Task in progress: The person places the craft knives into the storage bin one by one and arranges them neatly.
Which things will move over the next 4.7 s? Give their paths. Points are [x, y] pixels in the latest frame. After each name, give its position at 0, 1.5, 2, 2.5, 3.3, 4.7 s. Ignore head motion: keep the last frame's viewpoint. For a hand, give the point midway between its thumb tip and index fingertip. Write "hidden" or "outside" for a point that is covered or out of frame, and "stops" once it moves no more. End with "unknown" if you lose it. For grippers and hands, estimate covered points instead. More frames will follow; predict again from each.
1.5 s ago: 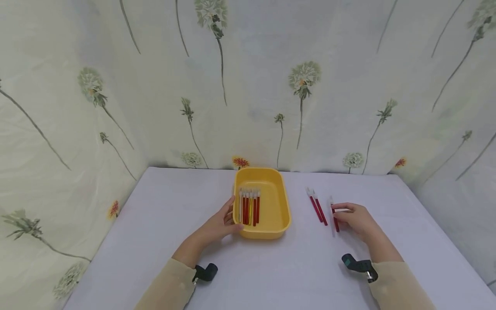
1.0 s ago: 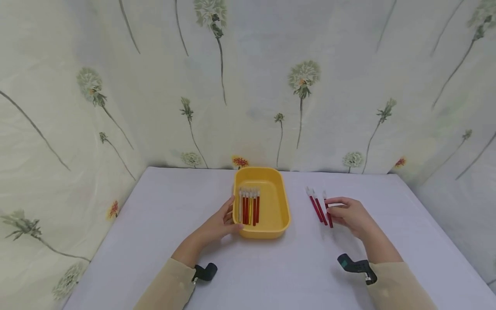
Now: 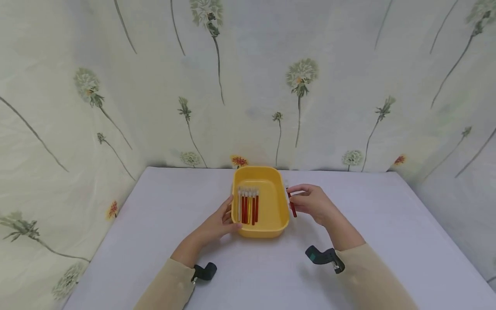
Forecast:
red craft knife with clear cap: [291, 200] [260, 199] [262, 203] [260, 206] [272, 208] [272, 208]
right hand: [297, 193] [269, 197] [270, 197] [272, 197] [290, 183] [323, 199]

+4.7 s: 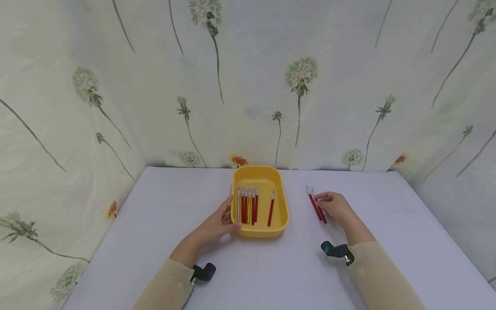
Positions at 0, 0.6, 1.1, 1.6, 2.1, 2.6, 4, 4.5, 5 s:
red craft knife with clear cap: [319, 206] [319, 206] [320, 207] [325, 206] [322, 204] [308, 200] [262, 200] [259, 203] [259, 204]
right hand: [324, 199] [323, 201] [325, 202] [330, 201] [327, 196] [313, 191] [270, 193] [268, 197] [268, 198]

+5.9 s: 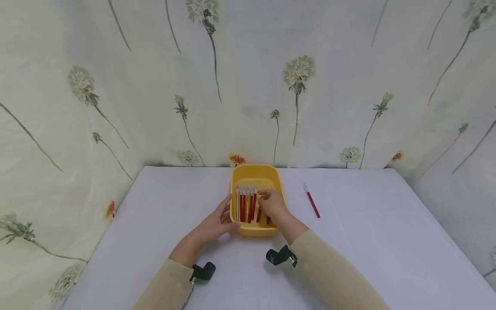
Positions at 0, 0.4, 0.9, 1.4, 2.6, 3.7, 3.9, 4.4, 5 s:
right hand: [267, 196] [268, 193] [272, 186] [290, 180] [316, 191] [318, 198] [319, 198] [321, 200] [318, 192]

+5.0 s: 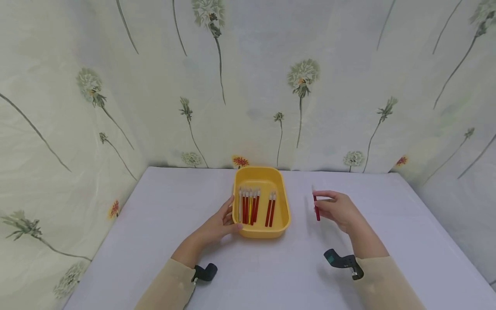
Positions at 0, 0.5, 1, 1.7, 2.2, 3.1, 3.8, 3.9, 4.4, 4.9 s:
red craft knife with clear cap: [315, 203] [298, 196] [278, 192] [262, 199] [262, 202] [262, 204] [267, 211] stops
right hand: [321, 195] [304, 189] [285, 186] [270, 194] [270, 197] [269, 198] [270, 195] [270, 193] [289, 186] [327, 183]

